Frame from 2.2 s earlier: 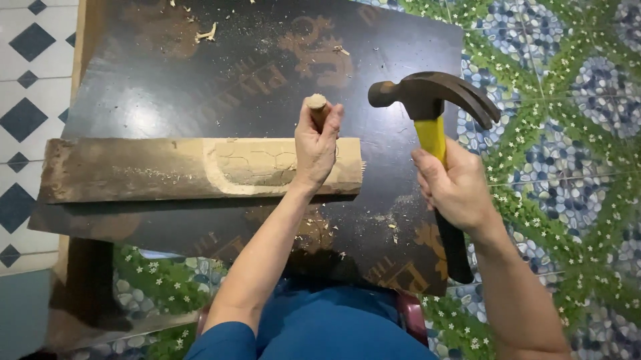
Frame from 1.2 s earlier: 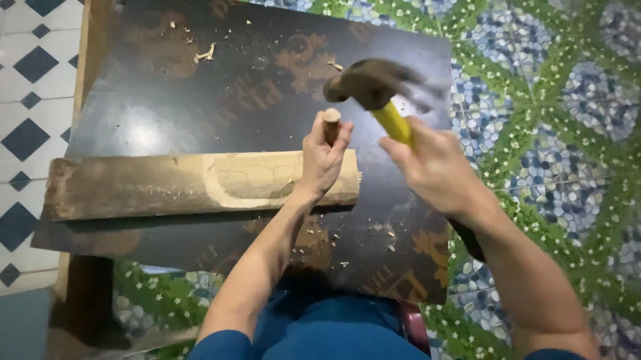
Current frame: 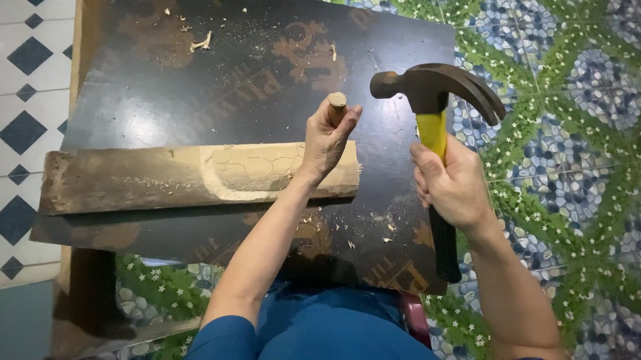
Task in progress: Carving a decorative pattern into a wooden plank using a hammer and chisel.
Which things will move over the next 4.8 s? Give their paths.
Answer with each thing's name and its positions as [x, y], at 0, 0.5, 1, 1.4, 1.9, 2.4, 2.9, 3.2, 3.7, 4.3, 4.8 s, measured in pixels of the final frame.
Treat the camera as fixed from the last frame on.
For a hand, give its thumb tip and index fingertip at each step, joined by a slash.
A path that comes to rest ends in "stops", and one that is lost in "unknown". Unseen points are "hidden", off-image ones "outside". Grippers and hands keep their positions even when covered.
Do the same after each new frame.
claw hammer with yellow and black handle: [432, 133] [429, 137] [430, 131] [437, 91] [458, 114] [436, 141] [426, 137] [376, 125] [433, 141] [425, 143] [436, 116]
wooden-handled chisel: [335, 115] [319, 106] [340, 112] [341, 108] [324, 103] [316, 114] [324, 122] [326, 121] [329, 115] [333, 108] [348, 116]
left hand: [361, 109]/[348, 121] [343, 91]/[334, 109] [366, 103]/[352, 122] [368, 105]/[353, 123] [349, 95]/[340, 110] [336, 100]/[329, 115] [347, 109]/[337, 123] [347, 113]/[340, 116] [354, 104]/[343, 120] [358, 102]/[344, 117] [372, 112]/[361, 121]
right hand: [417, 146]/[412, 163] [416, 150]/[412, 166] [416, 145]/[410, 162] [412, 116]/[407, 128] [440, 128]/[435, 150] [422, 151]/[421, 169] [412, 149]/[408, 165] [370, 142]/[366, 151] [420, 152]/[419, 171] [414, 155]/[409, 171] [418, 128]/[407, 147]

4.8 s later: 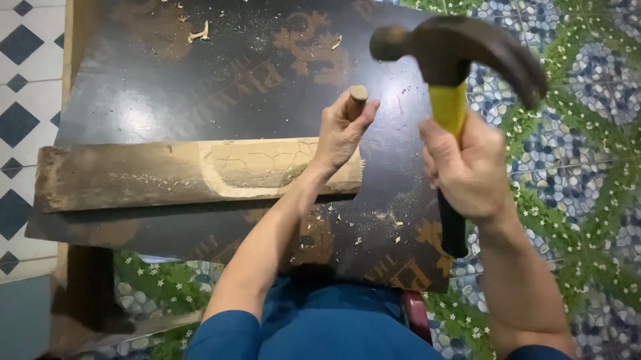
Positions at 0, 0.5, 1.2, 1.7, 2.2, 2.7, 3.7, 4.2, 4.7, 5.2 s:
claw hammer with yellow and black handle: [448, 110] [481, 86] [450, 135] [442, 141] [389, 125] [465, 184] [404, 213] stops
wooden-handled chisel: [353, 109] [352, 105] [331, 105] [331, 116] [331, 120] [270, 127] [319, 198] [319, 195] [322, 162] [339, 107]
left hand: [378, 105]/[366, 115] [378, 101]/[365, 118] [356, 93]/[344, 111] [357, 103]/[346, 121] [354, 106]/[344, 123] [291, 109]/[291, 128] [325, 209]/[321, 172] [326, 201]/[321, 172] [349, 168]/[338, 167] [363, 107]/[356, 109]
right hand: [429, 123]/[416, 142] [438, 105]/[432, 148] [437, 146]/[431, 163] [427, 153]/[423, 169] [382, 139]/[384, 144] [450, 191]/[442, 204] [392, 222]/[394, 231] stops

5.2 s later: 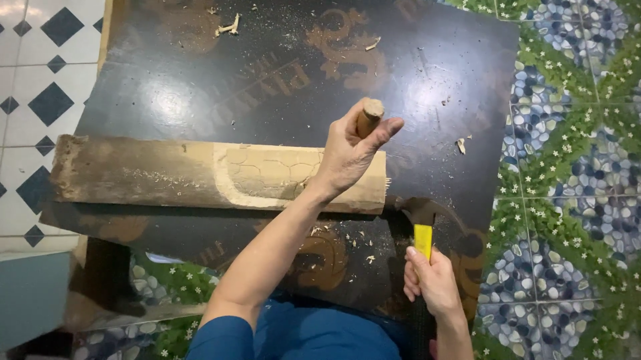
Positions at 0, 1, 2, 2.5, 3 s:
claw hammer with yellow and black handle: [423, 241] [423, 241] [503, 136] [500, 166] [500, 141]
wooden-handled chisel: [366, 124] [371, 107] [389, 116] [370, 113] [385, 121]
left hand: [393, 127]/[385, 127] [401, 109]/[399, 112] [412, 119]/[397, 131] [397, 110]/[379, 126] [409, 121]/[391, 135]
right hand: [409, 250]/[409, 260] [409, 250]/[409, 259] [479, 153]/[480, 170] [475, 176]/[473, 195] [473, 156]/[468, 177]

